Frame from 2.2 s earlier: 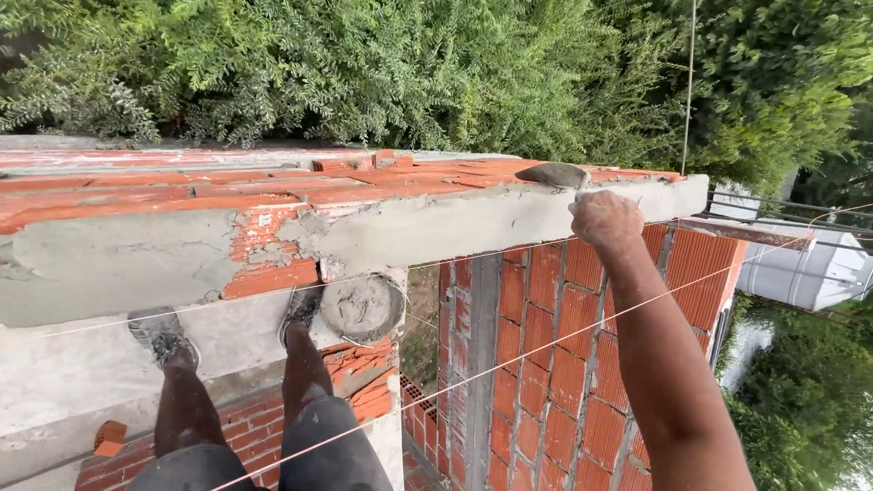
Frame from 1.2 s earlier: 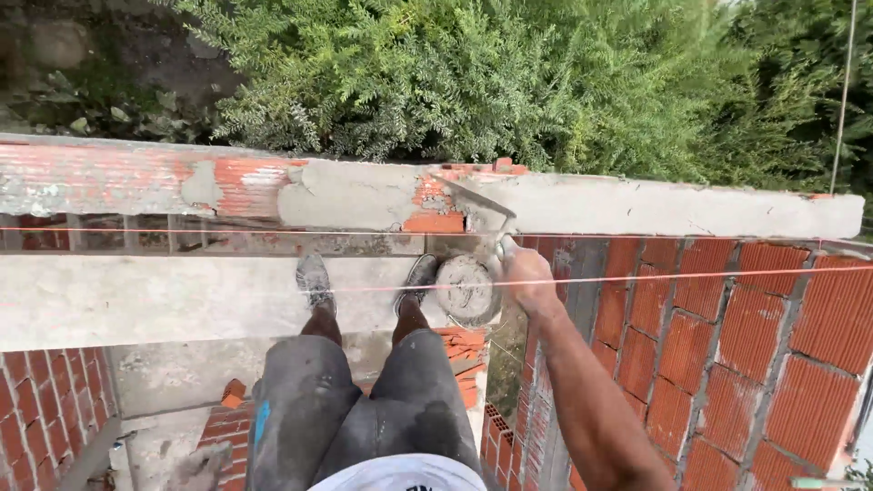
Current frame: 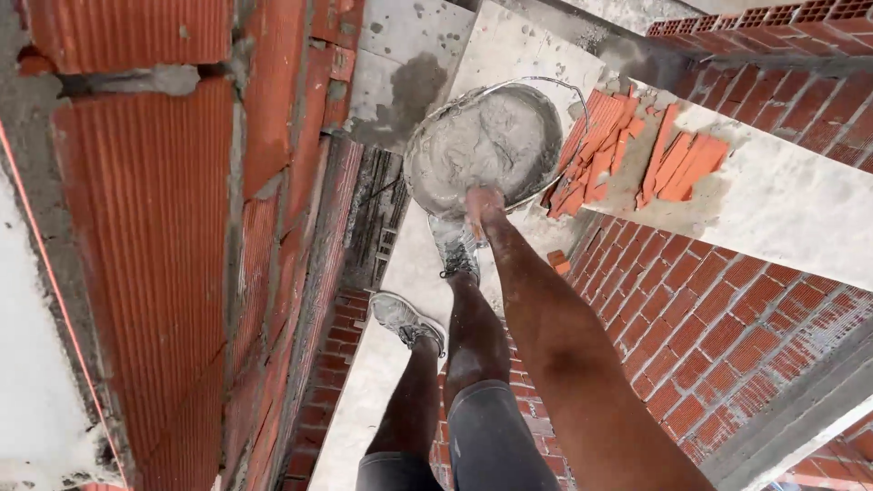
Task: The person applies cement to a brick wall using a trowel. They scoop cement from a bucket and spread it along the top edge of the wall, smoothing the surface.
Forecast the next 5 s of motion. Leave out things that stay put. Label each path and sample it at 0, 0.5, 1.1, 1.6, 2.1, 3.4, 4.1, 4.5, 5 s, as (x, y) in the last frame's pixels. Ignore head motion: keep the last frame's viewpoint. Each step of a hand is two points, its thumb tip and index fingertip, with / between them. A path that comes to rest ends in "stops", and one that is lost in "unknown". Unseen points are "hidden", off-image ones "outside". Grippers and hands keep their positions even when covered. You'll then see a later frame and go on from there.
metal masonry trowel: (480, 166) (502, 244) outside outside outside (506, 184) (325, 292) outside outside
right hand: (484, 183)/(472, 195) (517, 335)/(533, 337) outside outside outside/(233, 486) (504, 237)/(519, 247) (411, 377)/(439, 300) outside outside

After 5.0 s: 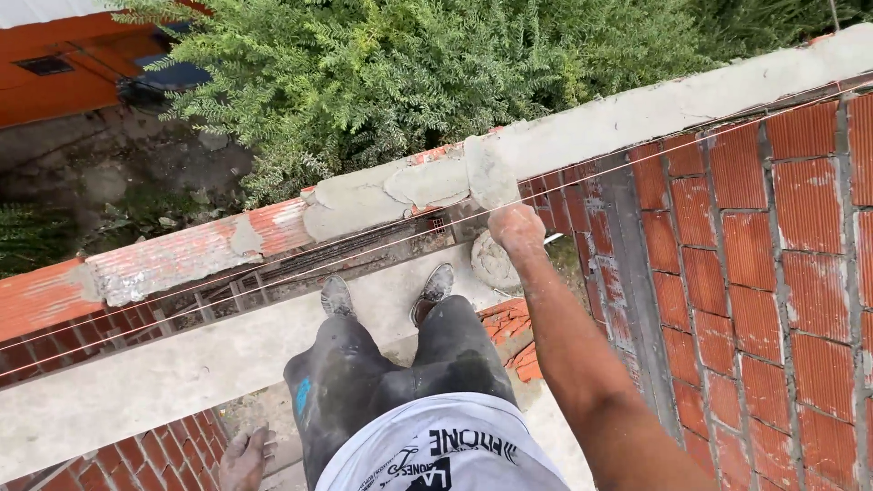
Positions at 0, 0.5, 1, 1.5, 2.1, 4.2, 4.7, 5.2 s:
metal masonry trowel: (491, 173) (432, 195) (478, 180) (464, 181) (470, 180) (526, 286) (494, 277) (506, 280)
left hand: (262, 425)/(269, 428) (258, 419)/(267, 429) (262, 420)/(269, 424) (258, 420)/(261, 423) (251, 430)/(251, 426) (273, 338)/(265, 340) unknown
right hand: (502, 219)/(504, 228) (447, 231)/(453, 236) (491, 209)/(499, 226) (476, 208)/(486, 225) (479, 209)/(493, 224) (521, 309)/(522, 310) (471, 284)/(467, 290) (502, 297)/(493, 303)

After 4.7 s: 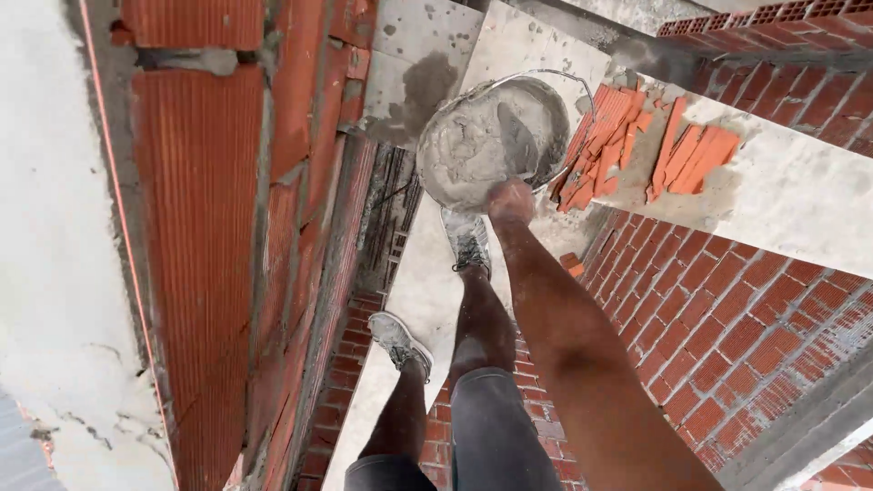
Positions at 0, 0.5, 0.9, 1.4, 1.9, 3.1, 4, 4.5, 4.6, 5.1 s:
metal masonry trowel: (517, 145) (501, 206) outside outside outside outside outside outside outside outside
right hand: (495, 192)/(499, 200) (516, 245)/(514, 259) outside outside/(44, 460) outside outside outside outside outside/(49, 457) (113, 477)/(157, 484)

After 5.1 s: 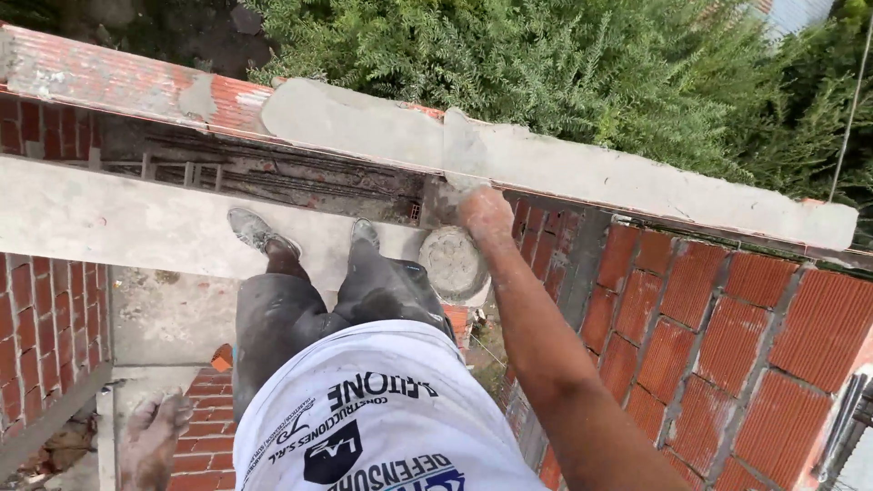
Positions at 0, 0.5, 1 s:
metal masonry trowel: (465, 151) (484, 147) (502, 160)
left hand: (178, 393)/(188, 401) (175, 370)/(182, 379) (53, 354)/(60, 358)
right hand: (458, 200)/(463, 219) (476, 193)/(470, 207) (492, 211)/(483, 225)

